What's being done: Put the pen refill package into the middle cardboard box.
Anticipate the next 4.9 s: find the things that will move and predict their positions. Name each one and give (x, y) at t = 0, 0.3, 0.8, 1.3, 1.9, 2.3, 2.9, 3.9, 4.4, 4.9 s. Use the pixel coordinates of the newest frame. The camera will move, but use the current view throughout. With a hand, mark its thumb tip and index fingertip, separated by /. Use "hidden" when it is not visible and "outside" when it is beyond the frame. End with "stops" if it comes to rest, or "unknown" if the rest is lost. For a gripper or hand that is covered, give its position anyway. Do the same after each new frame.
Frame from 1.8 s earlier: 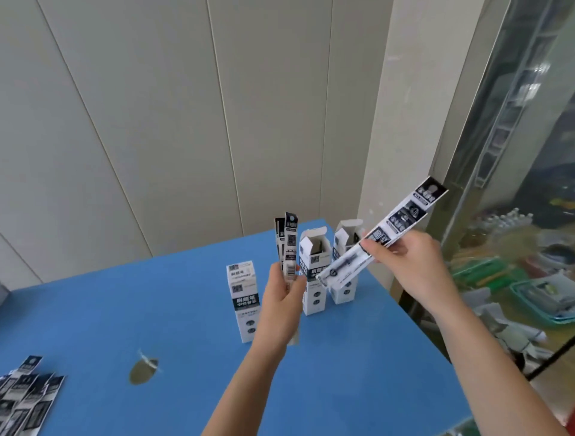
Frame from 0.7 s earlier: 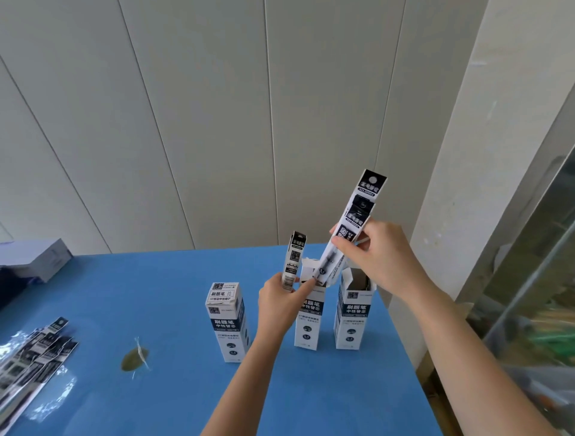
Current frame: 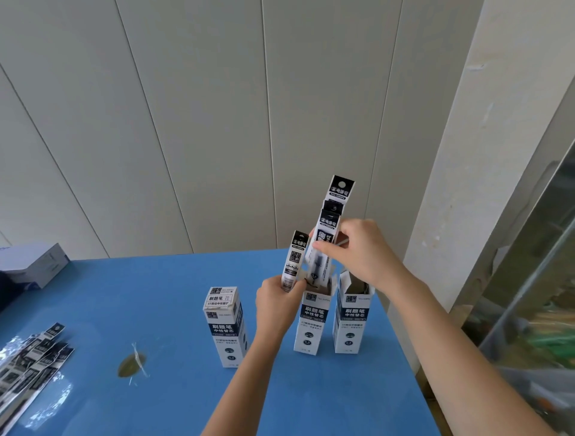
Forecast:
bunch of black-and-white pen refill packages: (327, 233) (322, 245) (305, 277) hidden hidden hidden hidden hidden hidden hidden
bunch of black-and-white pen refill packages: (290, 274) (283, 275) (274, 282) (263, 298) (272, 262) (283, 251) (273, 276) hidden hidden hidden
left hand: (302, 280)/(292, 296) (297, 285)/(294, 293) (288, 295)/(287, 306) (280, 305)/(279, 320) (283, 271)/(305, 266) (298, 261)/(310, 257) (287, 284)/(295, 278) (268, 325)/(271, 312) (222, 413)/(221, 405) outside
right hand: (310, 240)/(318, 239) (305, 254)/(324, 254) (295, 295)/(302, 286) (297, 316)/(295, 290) (301, 321)/(296, 294) (301, 323)/(304, 292) (303, 324)/(321, 272) (305, 331)/(309, 288) (288, 366)/(278, 354) outside

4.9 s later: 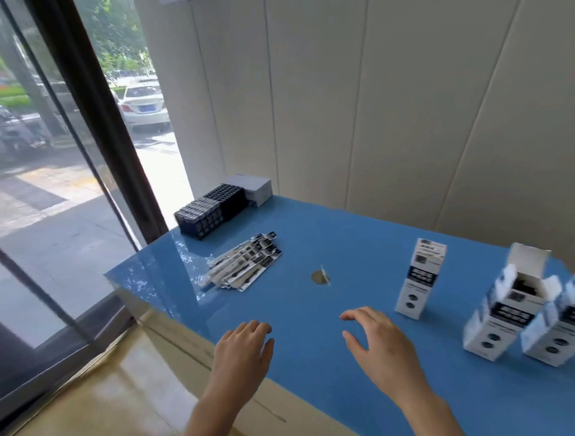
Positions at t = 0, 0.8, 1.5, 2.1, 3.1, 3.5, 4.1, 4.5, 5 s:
bunch of black-and-white pen refill packages: hidden (247, 267) (255, 265) (266, 262) (252, 260) (257, 260) (252, 258) (240, 259) (267, 274)
bunch of black-and-white pen refill packages: hidden (229, 254) (229, 254) (227, 254) (235, 258) (233, 260) (217, 254) (224, 252) (225, 242)
left hand: (275, 355)/(272, 346) (182, 285)/(188, 276) (212, 245)/(218, 244) (212, 248)/(213, 252) (234, 253)/(217, 250) (227, 253)/(220, 251) (215, 242)/(215, 246) (219, 246)/(214, 249) (225, 230)/(217, 243)
right hand: (343, 321)/(336, 307) (233, 285)/(250, 282) (248, 271)/(268, 265) (266, 268)/(263, 271) (256, 270)/(252, 272) (260, 266)/(254, 273) (256, 261)/(249, 265) (237, 255)/(233, 266) (267, 271)/(250, 278)

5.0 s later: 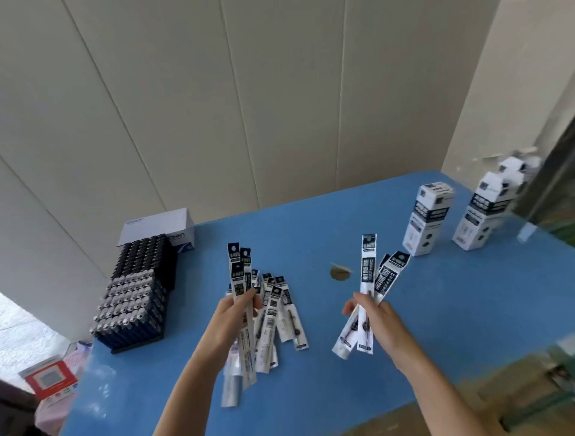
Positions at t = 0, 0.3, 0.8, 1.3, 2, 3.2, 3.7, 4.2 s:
bunch of black-and-white pen refill packages: (368, 295) (472, 302) outside outside (539, 127) (500, 174) (498, 181) (501, 175)
bunch of black-and-white pen refill packages: (242, 306) (374, 293) (501, 263) (502, 181) (490, 179) (492, 184) stops
left hand: (254, 288)/(262, 310) (382, 271)/(393, 301) (515, 251)/(520, 271) (507, 174)/(511, 189) (492, 184)/(499, 189) (493, 183)/(504, 190) stops
right hand: (352, 294)/(344, 316) (449, 297)/(466, 310) (566, 256)/(562, 274) (574, 150)/(565, 172) (519, 142)/(531, 154) (495, 172)/(483, 171) (488, 173)/(479, 175) (504, 163)/(493, 165)

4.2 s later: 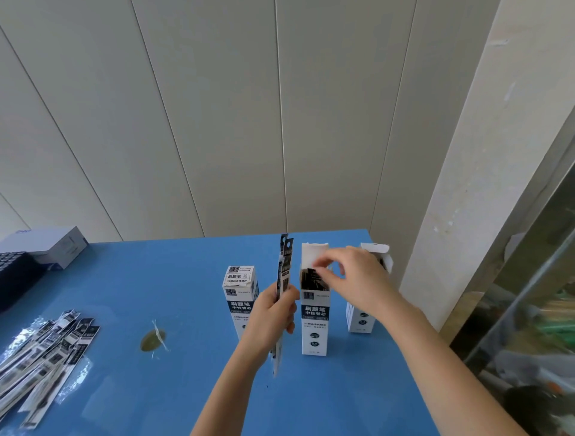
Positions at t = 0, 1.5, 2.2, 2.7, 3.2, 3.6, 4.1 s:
bunch of black-and-white pen refill packages: (281, 292) (293, 255) (319, 266) (317, 270) (315, 282) (319, 283) hidden
left hand: (298, 288)/(292, 302) (311, 263)/(316, 255) (331, 283)/(319, 285) (326, 277)/(323, 270) (317, 275)/(318, 275) (285, 272)/(288, 271) (225, 385)/(226, 383)
right hand: (319, 264)/(310, 262) (314, 320)/(318, 293) (310, 322)/(312, 296) (310, 324)/(311, 295) (310, 327)/(312, 298) (311, 338)/(316, 307) (313, 395)/(315, 389)

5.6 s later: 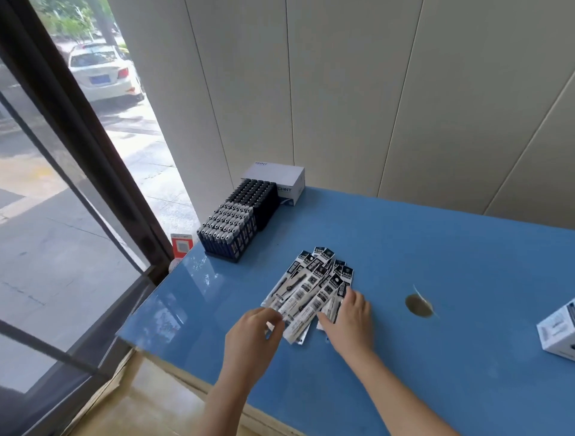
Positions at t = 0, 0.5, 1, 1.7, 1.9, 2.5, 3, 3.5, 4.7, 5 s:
bunch of black-and-white pen refill packages: (338, 293) (347, 296) (359, 302) (331, 313) (339, 310) (347, 301) (357, 304) (492, 396) outside outside
bunch of black-and-white pen refill packages: (286, 281) (286, 281) (289, 279) (281, 270) (283, 274) (276, 264) (283, 249) (402, 316) outside outside
left hand: (280, 313)/(284, 314) (277, 283)/(269, 271) (286, 290)/(276, 292) (278, 285)/(270, 286) (281, 290)/(280, 289) (276, 275)/(283, 278) (277, 273)/(287, 267) (386, 346)/(404, 343) outside outside
right hand: (317, 305)/(347, 284) (344, 301)/(359, 292) (358, 297)/(359, 305) (327, 300)/(333, 312) (334, 302)/(339, 308) (329, 284)/(332, 298) (346, 289)/(337, 284) (480, 366)/(452, 370) outside outside

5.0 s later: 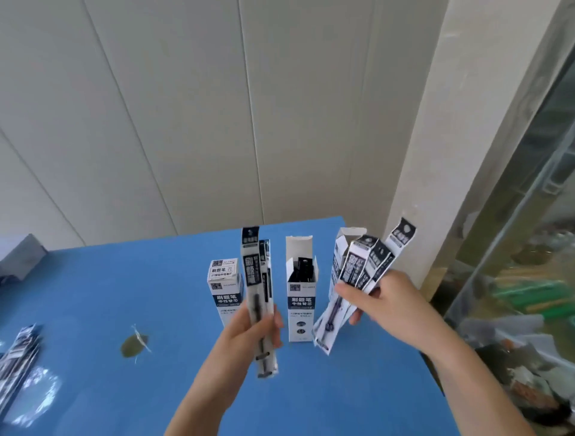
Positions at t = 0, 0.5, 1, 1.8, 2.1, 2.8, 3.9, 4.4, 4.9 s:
bunch of black-and-white pen refill packages: (358, 281) (345, 206) (332, 211) (324, 230) (312, 229) (306, 246) (301, 265) (301, 266) (299, 270)
bunch of black-and-white pen refill packages: (260, 301) (271, 258) (277, 266) (279, 267) (280, 268) (276, 269) stops
left hand: (271, 315)/(282, 319) (302, 272)/(285, 272) (292, 273)/(281, 287) (295, 276)/(284, 290) (297, 276)/(285, 289) stops
right hand: (336, 281)/(345, 295) (324, 212)/(343, 220) (312, 222)/(319, 215) (309, 244)/(326, 240) (298, 240)/(316, 241) (294, 261)/(320, 256) (298, 256)/(299, 259) (303, 260)/(320, 269) (302, 258)/(313, 269)

